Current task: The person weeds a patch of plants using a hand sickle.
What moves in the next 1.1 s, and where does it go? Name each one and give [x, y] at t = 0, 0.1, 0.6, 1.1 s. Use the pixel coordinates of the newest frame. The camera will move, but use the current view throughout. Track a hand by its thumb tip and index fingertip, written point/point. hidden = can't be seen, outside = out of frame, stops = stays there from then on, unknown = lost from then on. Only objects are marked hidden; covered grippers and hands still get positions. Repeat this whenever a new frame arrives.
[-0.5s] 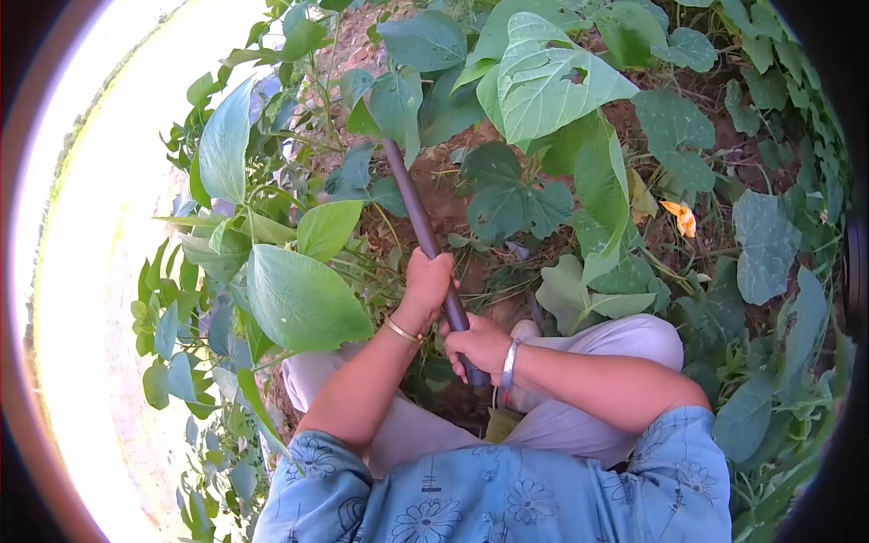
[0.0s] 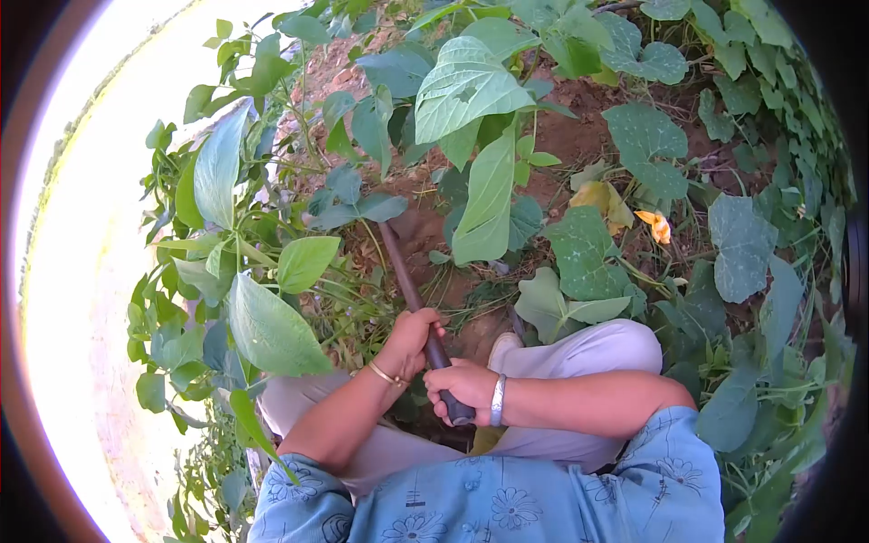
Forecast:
sickle with long dark handle: [405, 280] [411, 270] [407, 235] [406, 282]
left hand: [436, 313]/[436, 319] [438, 300]/[436, 306] [434, 271]/[426, 272] [443, 306]/[441, 310]
right hand: [428, 384]/[430, 386] [431, 378]/[434, 379] [431, 364]/[428, 359] [431, 382]/[427, 377]

